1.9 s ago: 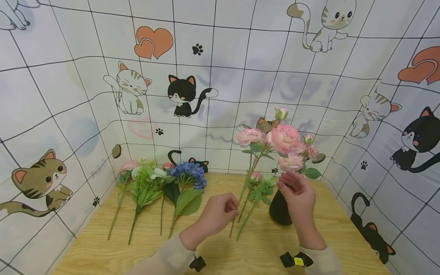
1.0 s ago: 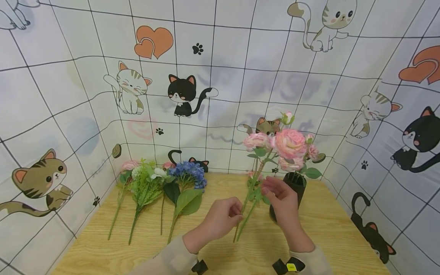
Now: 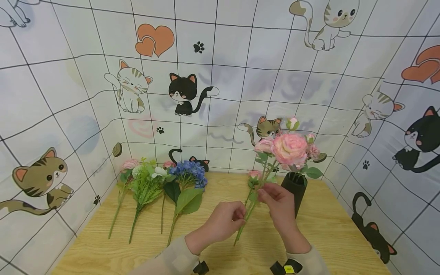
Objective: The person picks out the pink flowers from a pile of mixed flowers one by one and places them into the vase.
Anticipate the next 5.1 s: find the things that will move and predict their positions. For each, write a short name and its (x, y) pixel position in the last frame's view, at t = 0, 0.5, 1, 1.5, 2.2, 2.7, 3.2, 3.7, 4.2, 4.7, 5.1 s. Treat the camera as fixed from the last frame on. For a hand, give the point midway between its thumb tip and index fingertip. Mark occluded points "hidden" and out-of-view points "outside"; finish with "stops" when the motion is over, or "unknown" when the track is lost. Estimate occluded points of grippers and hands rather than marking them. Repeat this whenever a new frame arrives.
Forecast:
pink rose stem with two blooms and a bud: (273, 166) (277, 169) (279, 169) (282, 169) (301, 166) (309, 164) (330, 163) (352, 166) (376, 170) (385, 174) (398, 181)
left hand: (249, 221) (249, 222) (250, 223) (251, 220) (251, 218) (254, 214) (265, 205) (271, 199) (280, 197) (289, 196) (291, 198)
right hand: (263, 189) (264, 190) (265, 190) (268, 189) (283, 184) (291, 180) (309, 176) (326, 175) (343, 174) (350, 174) (360, 174)

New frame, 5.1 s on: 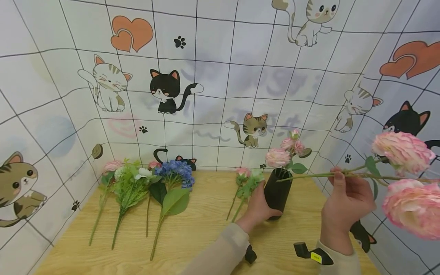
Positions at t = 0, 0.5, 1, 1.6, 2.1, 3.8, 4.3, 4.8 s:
pink rose stem with two blooms and a bud: (377, 176) (386, 178) (365, 173) (337, 165) hidden hidden (298, 172) (298, 172)
right hand: (341, 170) (348, 170) (333, 168) (322, 166) unknown

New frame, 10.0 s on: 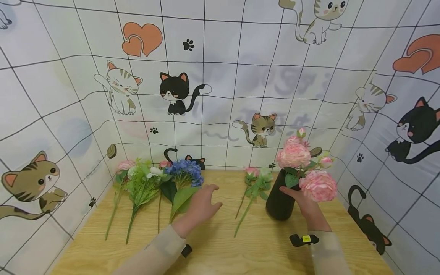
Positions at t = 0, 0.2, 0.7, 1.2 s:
left hand: (223, 196) (216, 194) (203, 190) (189, 186)

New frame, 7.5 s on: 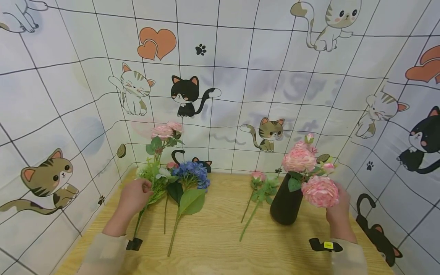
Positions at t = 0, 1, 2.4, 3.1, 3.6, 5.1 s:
leafy pink rose stem with two blooms: (157, 154) (176, 154) (205, 169) (224, 183) (233, 191) (241, 196)
left hand: (155, 191) (174, 194) (202, 211) (217, 228) (223, 236) (227, 239)

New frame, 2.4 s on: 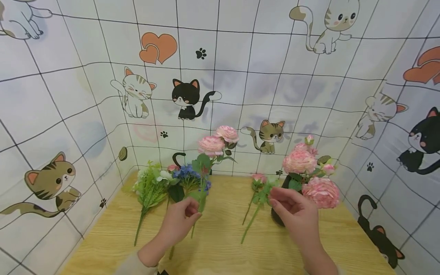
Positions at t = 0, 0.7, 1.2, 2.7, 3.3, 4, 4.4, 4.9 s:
leafy pink rose stem with two blooms: (206, 171) (225, 185) (233, 192) (242, 198) (261, 195) (317, 187) (350, 180) (379, 177)
left hand: (203, 213) (219, 230) (225, 237) (228, 241) (228, 240) (226, 239) (230, 228) (244, 211)
right hand: (275, 196) (245, 205) (235, 211) (236, 218) (251, 210) (301, 206) (332, 198) (361, 193)

